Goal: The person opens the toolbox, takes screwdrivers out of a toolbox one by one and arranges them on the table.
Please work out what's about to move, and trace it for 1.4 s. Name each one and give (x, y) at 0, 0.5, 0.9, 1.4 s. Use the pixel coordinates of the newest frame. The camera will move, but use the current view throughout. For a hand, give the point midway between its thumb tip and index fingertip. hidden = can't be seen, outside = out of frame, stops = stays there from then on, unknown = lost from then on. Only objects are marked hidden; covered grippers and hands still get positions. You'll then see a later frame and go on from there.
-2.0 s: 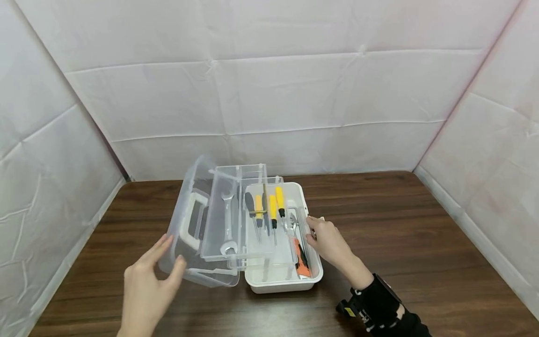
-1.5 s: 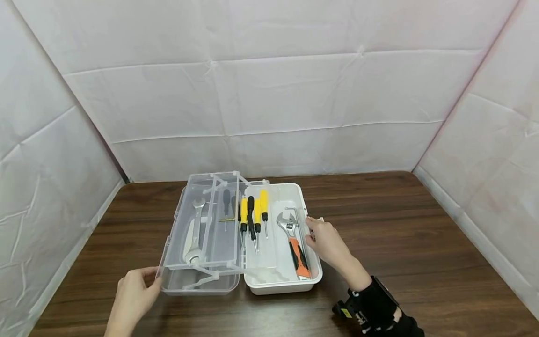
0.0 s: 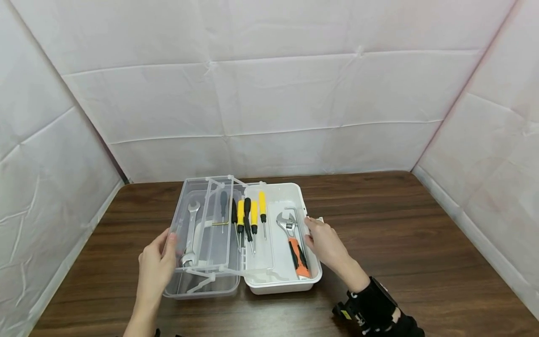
right hand: (307, 225) (305, 224) (284, 215) (256, 220)

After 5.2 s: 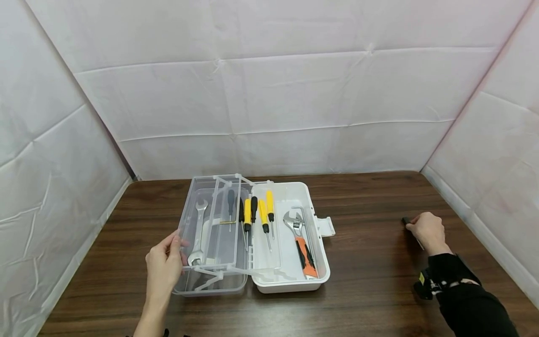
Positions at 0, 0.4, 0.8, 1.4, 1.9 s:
right hand: (406, 225) (404, 219) (370, 205) (304, 201) (268, 206)

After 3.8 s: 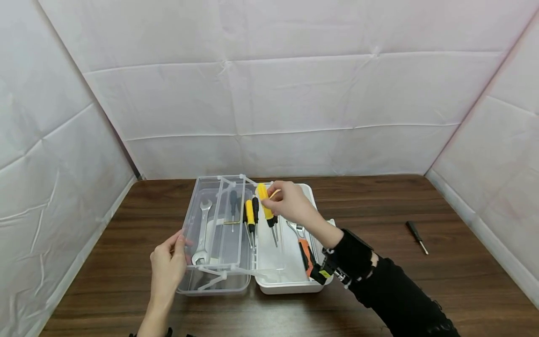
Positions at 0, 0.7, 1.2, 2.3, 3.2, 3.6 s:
yellow-handled screwdriver: (268, 212) (352, 208) (399, 222) (404, 235) hidden hidden
right hand: (268, 200) (346, 195) (394, 209) (399, 228) (360, 197) (311, 193)

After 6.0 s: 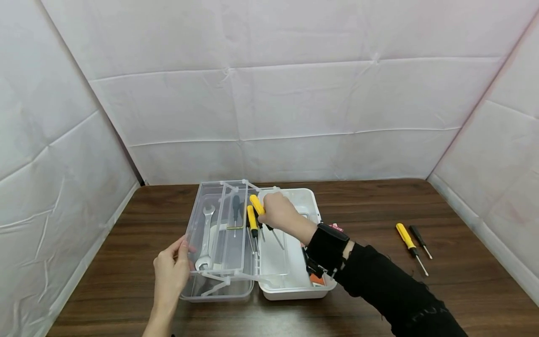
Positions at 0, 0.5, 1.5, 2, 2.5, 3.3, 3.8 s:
yellow-handled screwdriver: (266, 219) (297, 197) (386, 232) (392, 238) stops
right hand: (268, 215) (297, 198) (382, 228) (390, 231) (391, 231) (341, 197) (280, 197)

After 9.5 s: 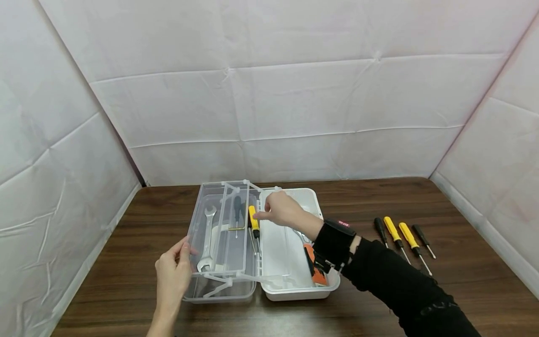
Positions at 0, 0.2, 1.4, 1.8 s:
yellow-handled screwdriver: (255, 228) (255, 228) (264, 226) (274, 213)
right hand: (265, 217) (261, 222) (266, 227) (276, 211)

